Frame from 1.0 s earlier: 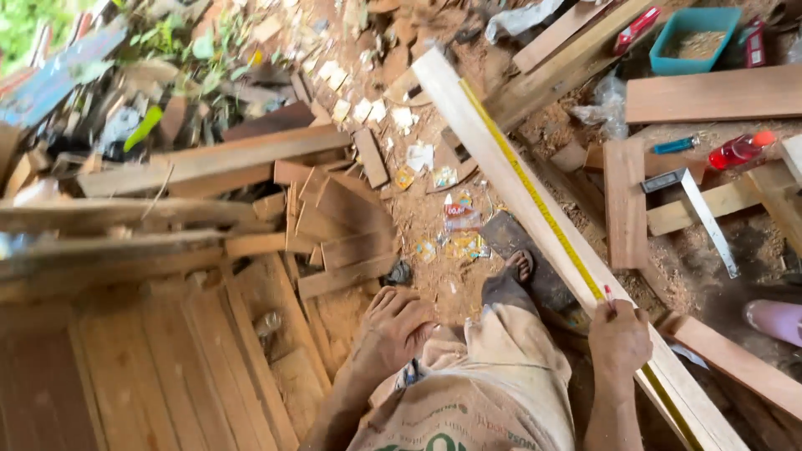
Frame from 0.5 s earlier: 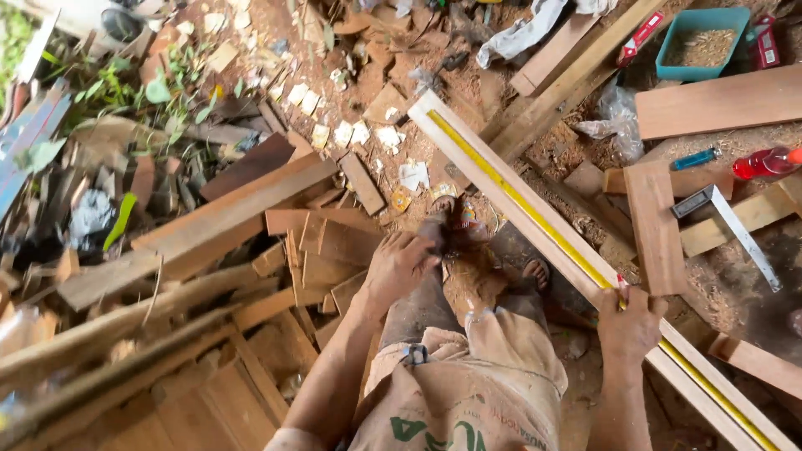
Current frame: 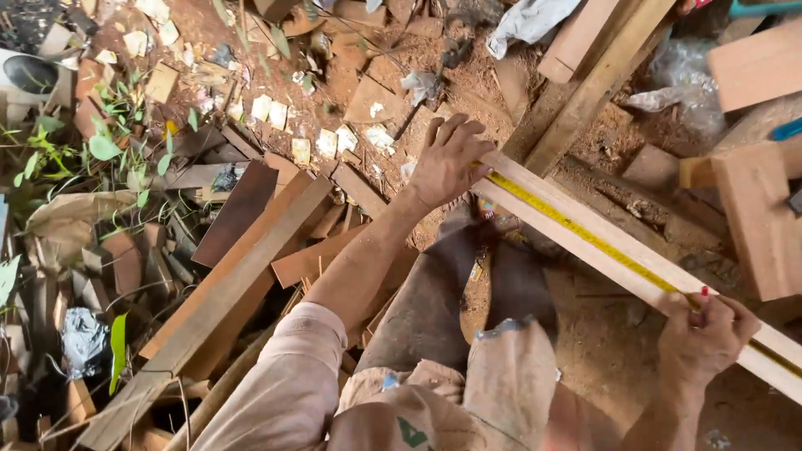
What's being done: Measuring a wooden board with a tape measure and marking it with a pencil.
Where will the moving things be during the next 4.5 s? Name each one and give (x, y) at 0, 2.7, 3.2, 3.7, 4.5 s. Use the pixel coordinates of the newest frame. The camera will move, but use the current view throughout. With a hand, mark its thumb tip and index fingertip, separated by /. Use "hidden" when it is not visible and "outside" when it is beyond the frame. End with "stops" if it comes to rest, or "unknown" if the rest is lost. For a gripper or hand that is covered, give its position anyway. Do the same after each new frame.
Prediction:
yellow tape measure: (614, 254) (569, 197) (569, 199) (566, 201) (589, 218)
red-capped marking pen: (703, 302) hidden hidden hidden (722, 296)
left hand: (485, 162)/(491, 144) (491, 144)/(489, 134) stops

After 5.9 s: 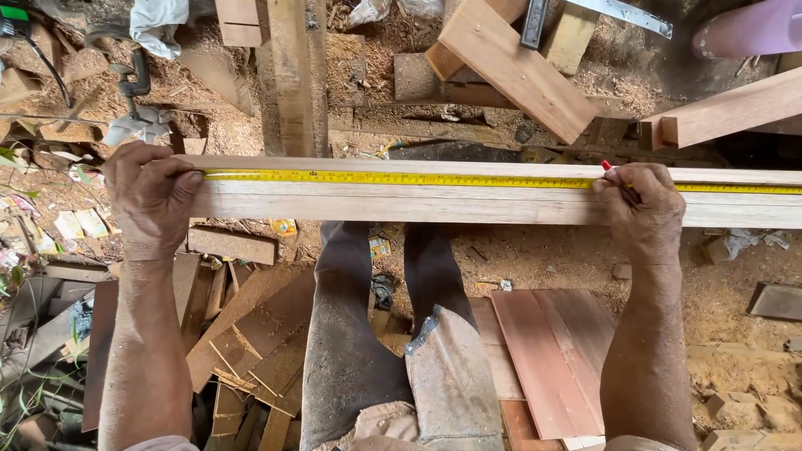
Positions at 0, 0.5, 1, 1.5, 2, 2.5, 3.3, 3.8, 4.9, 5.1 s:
yellow tape measure: (489, 182) (506, 181) (497, 183) (468, 179) stops
red-capped marking pen: (618, 180) (647, 185) (649, 183) (648, 183) (652, 181) (639, 232) (598, 230) stops
left hand: (197, 169)/(181, 163) (199, 172)/(183, 166) (248, 173)/(225, 158) (569, 177)/(559, 163) (565, 177)/(557, 173) (563, 180)/(551, 177) stops
right hand: (598, 181)/(610, 177) (626, 182)/(636, 182) (628, 180)/(640, 180) (628, 177)/(640, 181) (632, 180)/(647, 177) (645, 210)/(600, 201) (572, 205)/(589, 207) stops

